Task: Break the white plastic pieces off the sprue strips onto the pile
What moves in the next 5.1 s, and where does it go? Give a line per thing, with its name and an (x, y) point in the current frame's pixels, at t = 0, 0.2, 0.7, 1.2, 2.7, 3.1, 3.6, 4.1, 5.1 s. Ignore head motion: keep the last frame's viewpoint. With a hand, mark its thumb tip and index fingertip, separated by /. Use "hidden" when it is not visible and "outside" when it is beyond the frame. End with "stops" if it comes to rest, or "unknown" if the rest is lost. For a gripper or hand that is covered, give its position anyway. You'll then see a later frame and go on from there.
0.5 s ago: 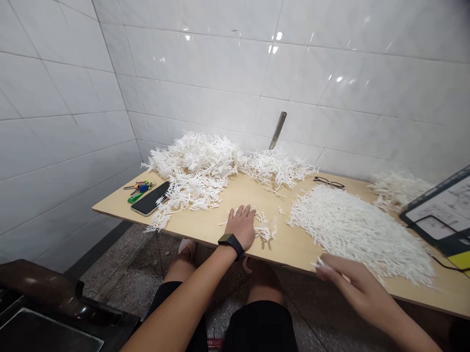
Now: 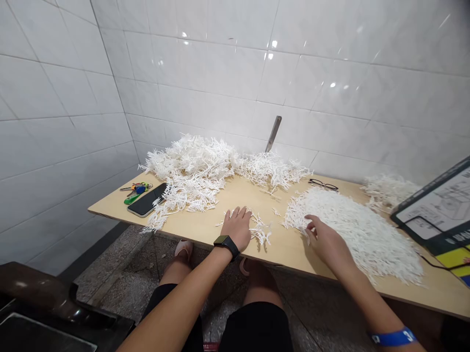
short white plastic sprue strip: (260, 231) (260, 232) (259, 234) (259, 234) (267, 233) (267, 235) (268, 238) (265, 230) (260, 230)
left hand: (247, 226)/(252, 214) (248, 226)/(252, 214) (249, 228)/(252, 214) (250, 227)/(253, 215) (254, 236)/(259, 234) (255, 236)/(259, 235) (254, 234)/(258, 233) (251, 232)/(256, 231) (259, 227)/(262, 219)
right hand: (309, 229)/(305, 220) (297, 227)/(301, 237) (270, 234)/(253, 225) (262, 231)/(267, 240) (306, 202)/(299, 196) (278, 211)/(282, 231) (313, 242)/(322, 254) (398, 270)/(399, 286) (276, 231)/(271, 225)

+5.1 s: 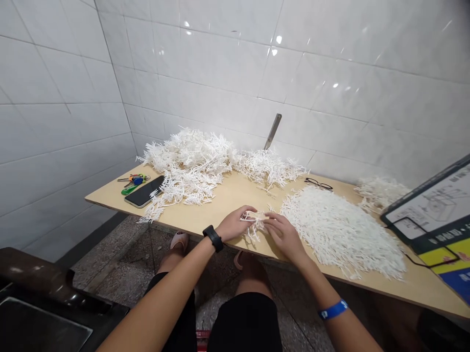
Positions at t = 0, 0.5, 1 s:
short white plastic sprue strip: (254, 225) (250, 209) (245, 208)
left hand: (253, 222)/(257, 214) (244, 209)/(245, 205) (240, 206)/(236, 205)
right hand: (269, 226)/(265, 220) (285, 218)/(282, 220) (284, 219)/(281, 221)

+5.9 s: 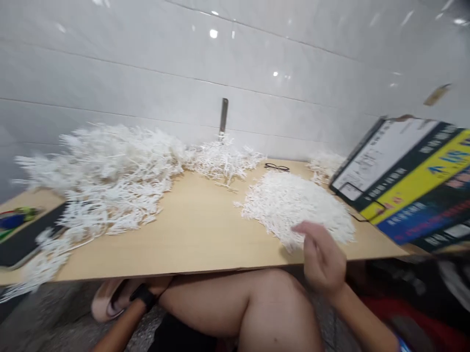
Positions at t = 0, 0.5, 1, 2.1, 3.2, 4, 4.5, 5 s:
long white plastic sprue strip: (62, 244) (62, 244) (94, 233) (141, 205) (188, 217) (197, 207) stops
right hand: (301, 249)/(289, 235) (126, 320)/(134, 308) (147, 214)/(147, 212) (216, 141)/(214, 151) (204, 209)/(198, 200) (223, 180)/(223, 190) (211, 189)/(210, 188) (217, 185)/(216, 196)

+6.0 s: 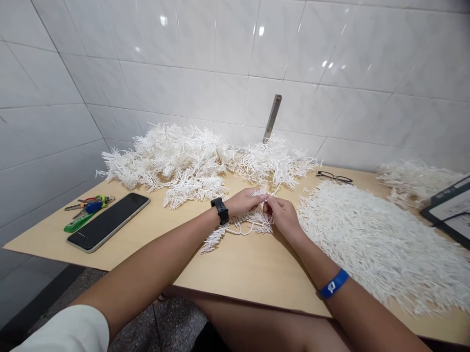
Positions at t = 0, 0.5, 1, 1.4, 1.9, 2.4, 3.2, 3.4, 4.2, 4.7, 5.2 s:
long white plastic sprue strip: (242, 223) (243, 223) (245, 226) (247, 228) (245, 229) (248, 231) (250, 231) (249, 232) (247, 236) stops
left hand: (271, 196)/(263, 207) (269, 189)/(263, 201) (270, 189)/(266, 202) (280, 208)/(275, 208) (278, 206)/(276, 200) (276, 212)/(276, 200) (279, 213)/(267, 219) (279, 211)/(267, 221) (280, 215)/(271, 224) (280, 211)/(265, 222) (280, 207)/(272, 219)
right hand: (267, 196)/(266, 213) (327, 187)/(317, 188) (272, 194)/(272, 211) (277, 194)/(274, 212) (325, 189)/(316, 196) (288, 195)/(280, 198) (271, 199)/(268, 208) (272, 198)/(271, 208) (322, 190)/(316, 191) (292, 196)/(285, 194) (273, 196)/(274, 213)

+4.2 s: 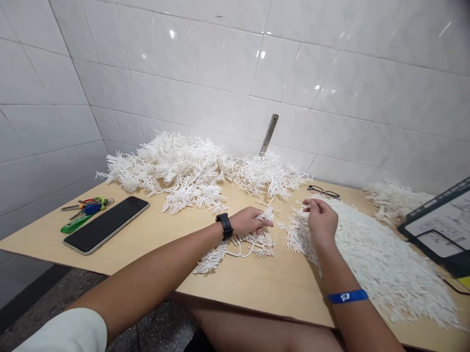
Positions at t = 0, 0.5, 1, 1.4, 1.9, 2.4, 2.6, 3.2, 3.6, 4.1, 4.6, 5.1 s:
long white plastic sprue strip: (242, 243) (243, 242) (242, 240) (241, 241) (239, 243) (239, 240) (243, 227) (247, 226) (244, 231) (243, 236) (244, 236) (239, 239)
left hand: (275, 225)/(266, 233) (275, 221)/(260, 231) (275, 217)/(267, 228) (275, 215)/(266, 227) (271, 217)/(262, 228) (263, 216)/(256, 221) (254, 211)/(253, 211) (257, 205)/(257, 209) (256, 215)/(255, 217) (267, 215)/(260, 224) (266, 215)/(261, 223) (263, 221)/(259, 227)
right hand: (312, 203)/(307, 204) (286, 207)/(279, 205) (269, 207)/(269, 223) (275, 203)/(273, 217) (291, 200)/(284, 208) (265, 212)/(263, 214) (269, 211)/(269, 213) (269, 212)/(268, 218) (267, 212)/(266, 217) (278, 204)/(276, 216) (280, 201)/(278, 213) (302, 198)/(295, 206)

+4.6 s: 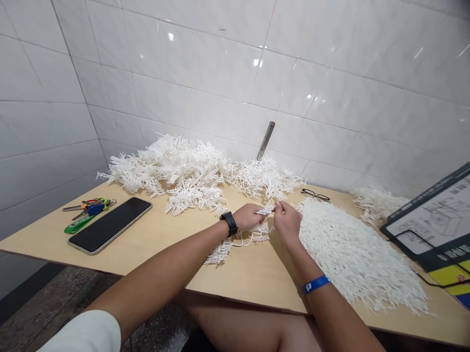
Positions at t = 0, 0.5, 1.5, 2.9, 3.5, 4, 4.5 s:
left hand: (265, 216)/(260, 224) (262, 222)/(258, 228) (262, 208)/(258, 220) (260, 208)/(256, 218) (261, 208)/(251, 223) (268, 212)/(257, 225) (267, 212)/(259, 224)
right hand: (278, 203)/(276, 215) (297, 201)/(291, 208) (265, 207)/(260, 205) (303, 211)/(298, 206) (258, 208)/(251, 214) (267, 205)/(260, 221) (299, 204)/(291, 209)

